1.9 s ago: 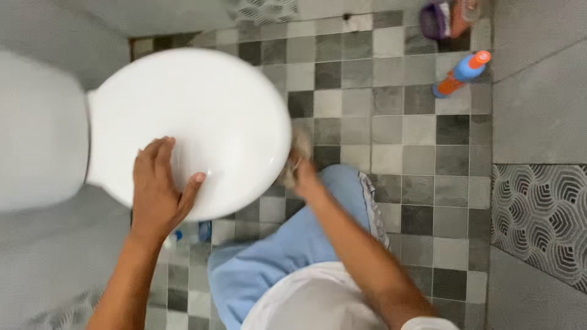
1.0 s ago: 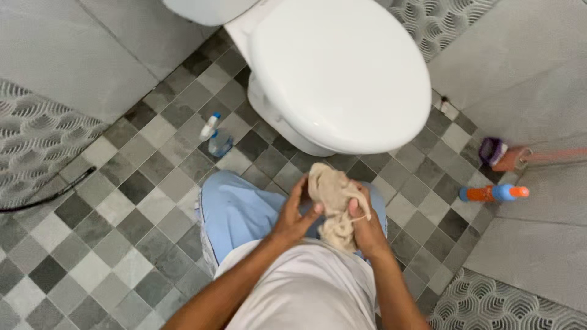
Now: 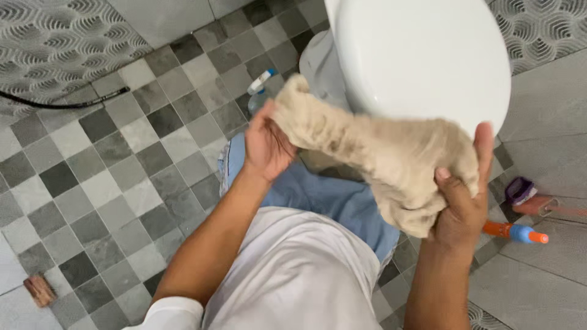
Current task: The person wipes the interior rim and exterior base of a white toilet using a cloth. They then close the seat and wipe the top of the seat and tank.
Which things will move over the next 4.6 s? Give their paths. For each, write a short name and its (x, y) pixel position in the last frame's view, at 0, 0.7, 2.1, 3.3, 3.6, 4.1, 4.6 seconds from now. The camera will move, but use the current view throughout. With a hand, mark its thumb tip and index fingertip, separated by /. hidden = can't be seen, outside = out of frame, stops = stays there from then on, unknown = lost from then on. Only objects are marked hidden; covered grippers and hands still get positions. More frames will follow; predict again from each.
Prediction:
beige cleaning cloth: (390, 158) (339, 111) outside outside outside outside outside
left hand: (275, 113)/(297, 108) (369, 109)/(367, 101) outside outside outside (375, 19)/outside outside
right hand: (435, 172)/(471, 129) (424, 84)/(453, 70) (418, 82)/(449, 60) (417, 82)/(449, 59) (412, 82)/(445, 59) stops

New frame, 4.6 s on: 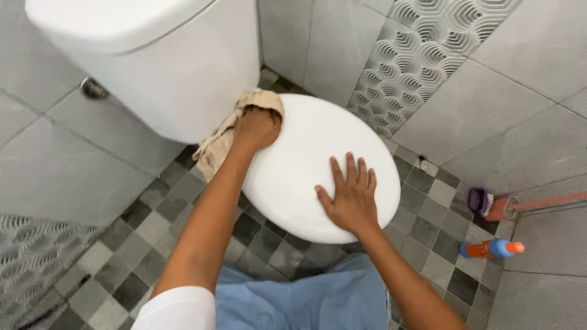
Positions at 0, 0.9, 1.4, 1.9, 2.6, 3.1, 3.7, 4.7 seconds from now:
beige cleaning cloth: (235, 128) (232, 126) (233, 125) (233, 126) (259, 162) (263, 125) (270, 145) (305, 181)
left hand: (278, 113)/(269, 113) (272, 119)/(263, 118) (285, 93)/(276, 103) (292, 92)/(285, 91) (309, 198)/(310, 191) (331, 129)/(316, 101) (342, 166)/(333, 140) (273, 178)/(252, 150)
right hand: (318, 188)/(335, 159) (327, 186)/(338, 157) (330, 170)/(354, 140) (328, 169)/(353, 140) (347, 161)/(360, 142) (350, 160)/(361, 143) (356, 147)/(372, 135) (345, 203)/(364, 175)

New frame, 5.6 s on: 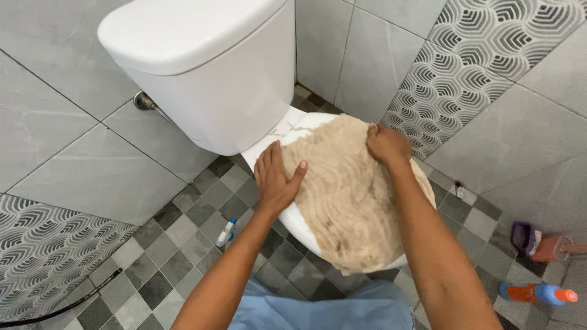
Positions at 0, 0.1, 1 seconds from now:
beige cleaning cloth: (347, 192) (349, 191) (329, 166)
right hand: (373, 125)/(376, 133) (363, 121)/(366, 125) (293, 100)/(301, 96)

